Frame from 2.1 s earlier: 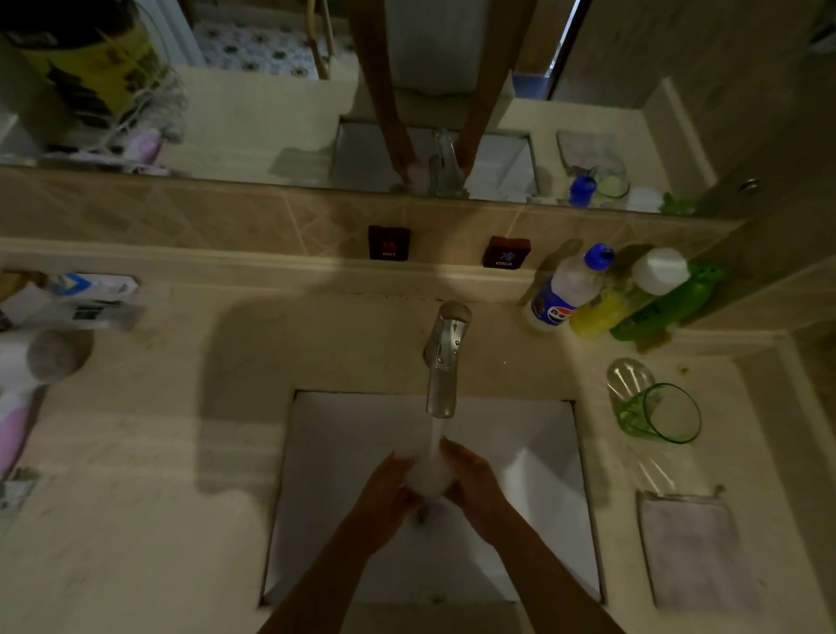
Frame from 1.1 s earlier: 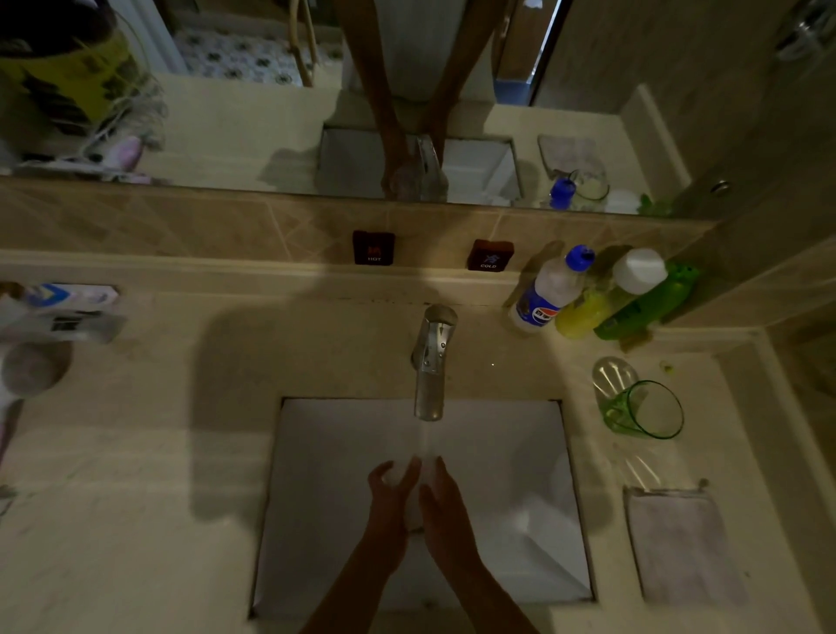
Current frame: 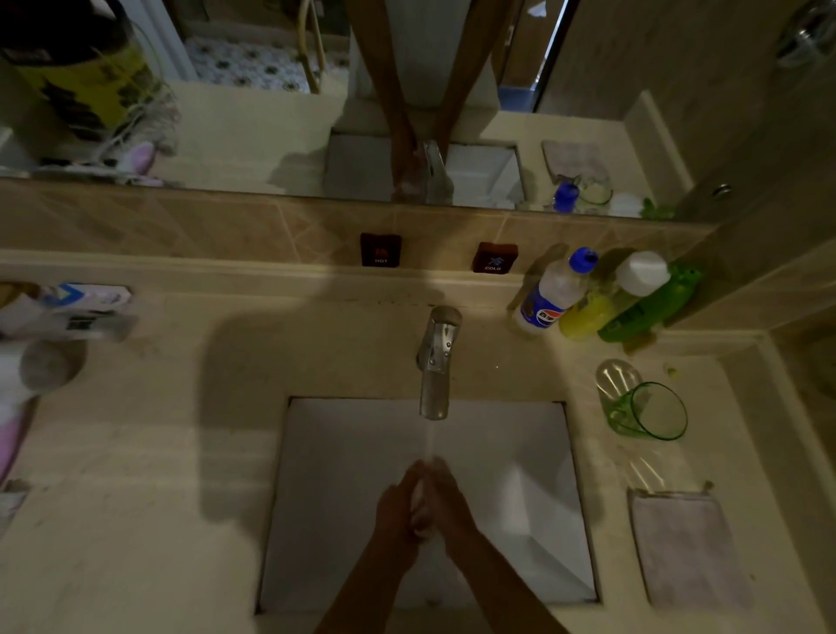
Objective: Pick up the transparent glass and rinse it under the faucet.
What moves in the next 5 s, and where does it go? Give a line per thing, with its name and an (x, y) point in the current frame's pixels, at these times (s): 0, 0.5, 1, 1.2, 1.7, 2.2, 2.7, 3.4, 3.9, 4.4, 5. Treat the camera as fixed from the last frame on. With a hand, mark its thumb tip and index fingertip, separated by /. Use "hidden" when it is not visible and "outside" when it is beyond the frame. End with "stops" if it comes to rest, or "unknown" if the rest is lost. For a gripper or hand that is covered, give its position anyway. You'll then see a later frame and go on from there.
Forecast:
left hand: (422, 467)/(432, 484) (412, 475)/(428, 487) (424, 465)/(432, 485) (413, 478)/(430, 489) (423, 465)/(451, 469) (406, 472)/(437, 475) (401, 464)/(418, 470) (416, 464)/(445, 477) (405, 469)/(424, 481) (405, 464)/(437, 476) (417, 451)/(454, 470)
right hand: (423, 467)/(421, 467) (411, 500)/(428, 472) (422, 486)/(428, 469) (416, 505)/(427, 476) (432, 472)/(435, 460) (433, 457)/(431, 458) (406, 494)/(428, 461) (415, 507)/(423, 467) (420, 467)/(421, 459) (429, 468)/(424, 474) (451, 462)/(433, 475)

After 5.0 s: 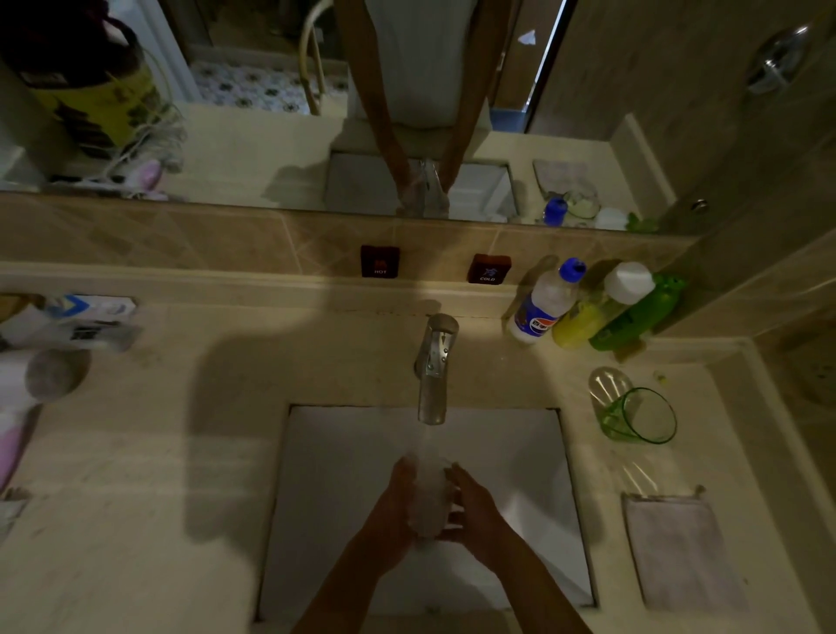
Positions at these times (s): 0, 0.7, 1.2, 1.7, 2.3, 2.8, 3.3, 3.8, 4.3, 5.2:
transparent glass: (428, 497) (428, 480) (427, 474) (424, 473) (418, 492) (475, 545) (503, 569) (509, 568) (501, 576) (512, 586)
left hand: (415, 456)/(452, 475) (420, 476)/(421, 457) (420, 467)/(424, 448) (408, 453)/(418, 453) (400, 473)/(413, 458) (408, 518)/(446, 525) (402, 543)/(404, 535) (404, 617)/(395, 617) (405, 607)/(400, 591) (403, 609)/(392, 623)
right hand: (448, 466)/(431, 480) (448, 380)/(432, 337) (442, 405)/(430, 352) (452, 423)/(428, 368) (458, 534)/(452, 489) (438, 565)/(484, 494) (465, 600)/(504, 520) (482, 600)/(515, 519) (491, 609)/(504, 523) (500, 603)/(514, 518)

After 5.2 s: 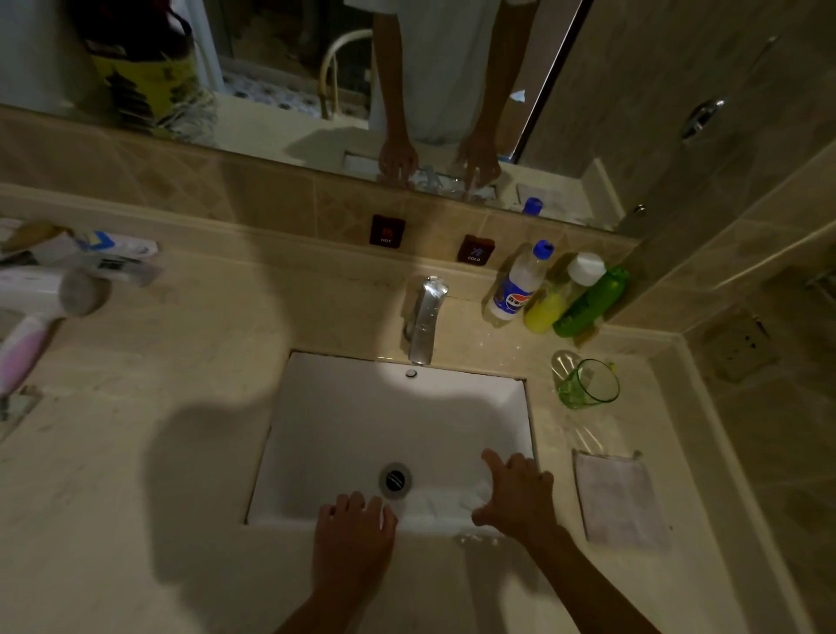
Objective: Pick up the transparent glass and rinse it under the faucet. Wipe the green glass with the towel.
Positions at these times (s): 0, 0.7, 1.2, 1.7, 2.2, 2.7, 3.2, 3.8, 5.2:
transparent glass: (478, 493) (474, 495) (471, 486) (476, 489) (568, 481) (654, 395) (649, 384) stops
green glass: (588, 384) (588, 384) (588, 384) (588, 384) (588, 384) (588, 384) (588, 384) (590, 385) (487, 471)
left hand: (379, 527)/(368, 539) (379, 526)/(368, 540) (378, 526)/(367, 542) (367, 537)/(361, 537) (440, 538)/(421, 551) (433, 547)/(411, 553) (411, 566)/(405, 547) (425, 542)/(409, 546) (512, 486)/(497, 456)
right hand: (466, 517)/(483, 453) (458, 520)/(485, 463) (454, 508)/(488, 458) (457, 517)/(487, 465) (555, 506)/(580, 463) (642, 410)/(664, 394) (637, 410)/(660, 384) (595, 418)/(611, 383) (503, 443)/(500, 439)

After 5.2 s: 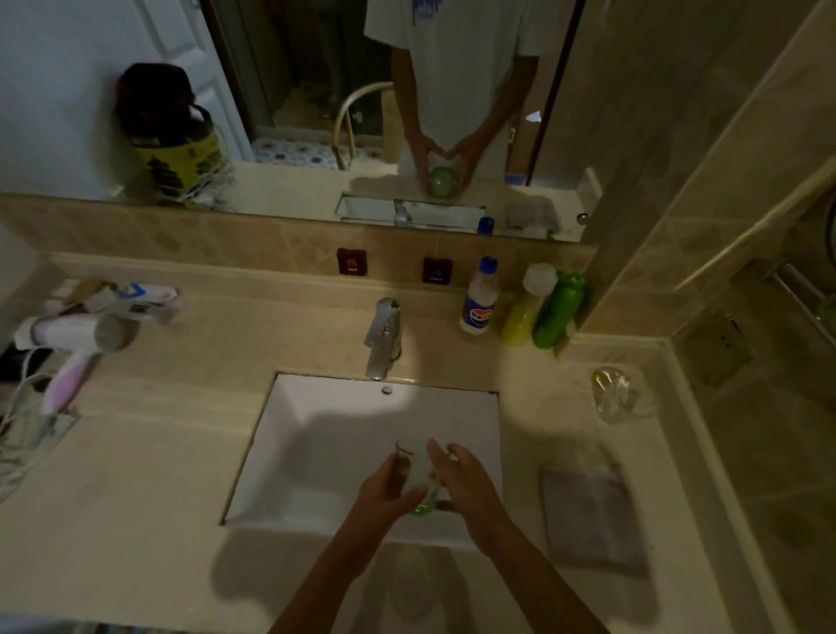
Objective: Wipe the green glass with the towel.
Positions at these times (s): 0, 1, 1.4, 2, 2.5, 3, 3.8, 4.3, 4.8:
green glass: (419, 477) (398, 490) (439, 470) hidden hidden (437, 454) (423, 435) (448, 441) (447, 449)
small gray towel: (592, 519) (589, 509) (527, 450) (413, 419) (405, 418) (438, 416) (437, 414) (458, 398) (461, 402)
left hand: (429, 489)/(425, 462) (421, 491)/(405, 481) (422, 434)/(439, 449) (395, 430)/(426, 418) (385, 418)/(412, 413) (416, 403)/(436, 412) (417, 391)/(435, 406) (441, 394)/(463, 402) (437, 406)/(459, 425)
right hand: (423, 448)/(437, 446) (573, 485)/(572, 499) (536, 452)/(511, 429) (404, 437)/(421, 391) (397, 450)/(406, 406) (439, 392)/(425, 395) (427, 413)/(439, 372) (467, 381)/(453, 364) (468, 392)/(457, 369)

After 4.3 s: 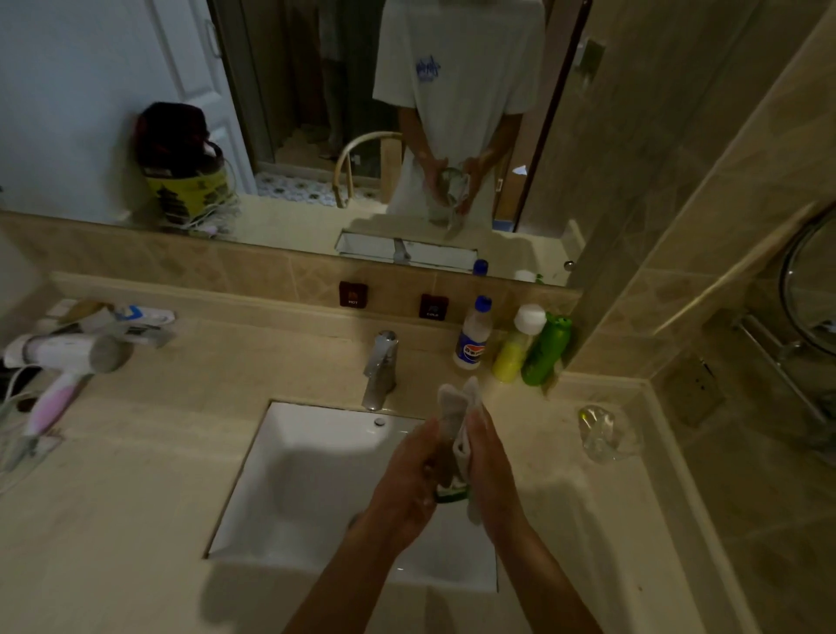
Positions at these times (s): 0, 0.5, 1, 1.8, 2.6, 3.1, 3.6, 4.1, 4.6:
green glass: (448, 471) (447, 479) (430, 468) (447, 469) (467, 471) (441, 465) (444, 478) (442, 484) (453, 455)
small gray towel: (458, 429) (461, 432) (450, 469) (470, 468) (489, 436) (466, 450) (476, 444) (477, 493) (473, 473)
left hand: (445, 423)/(463, 433) (440, 434)/(459, 454) (432, 429)/(456, 441) (437, 431)/(464, 452) (448, 422)/(475, 439) (442, 421)/(466, 449) (430, 414)/(466, 431) (475, 423)/(486, 470) (432, 418)/(446, 443)
right hand: (469, 412)/(455, 396) (471, 421)/(459, 401) (437, 492)/(469, 442) (459, 459)/(474, 422) (500, 404)/(488, 385) (463, 453)/(490, 412) (478, 413)/(472, 423) (452, 536)/(444, 514) (449, 498)/(445, 477)

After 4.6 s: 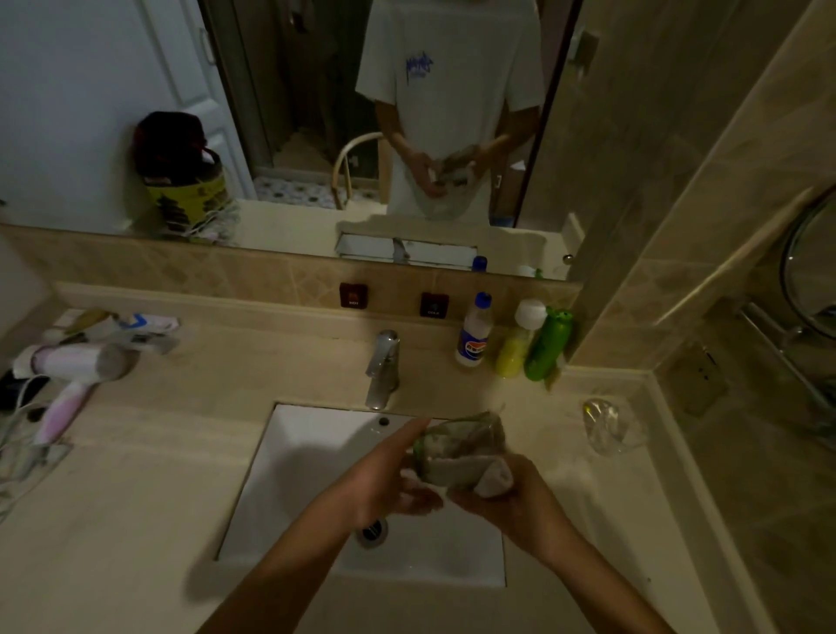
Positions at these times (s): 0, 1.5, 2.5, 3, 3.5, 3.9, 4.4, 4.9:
green glass: (456, 451) (428, 455) (343, 471) (334, 477) (338, 474) (355, 458) (336, 461) (345, 484)
small gray towel: (475, 468) (447, 471) (359, 484) (342, 492) (356, 484) (361, 472) (350, 477) (359, 486)
left hand: (433, 415)/(449, 440) (412, 470)/(412, 437) (322, 451)/(345, 465) (322, 451)/(341, 486) (323, 437)/(338, 474) (339, 419)/(350, 442) (318, 413)/(336, 459) (327, 437)/(372, 473)
right hand: (452, 493)/(448, 473) (423, 504)/(417, 482) (339, 518)/(330, 490) (331, 526)/(299, 494) (334, 527)/(322, 476) (338, 516)/(321, 478) (333, 503)/(308, 496) (345, 532)/(336, 496)

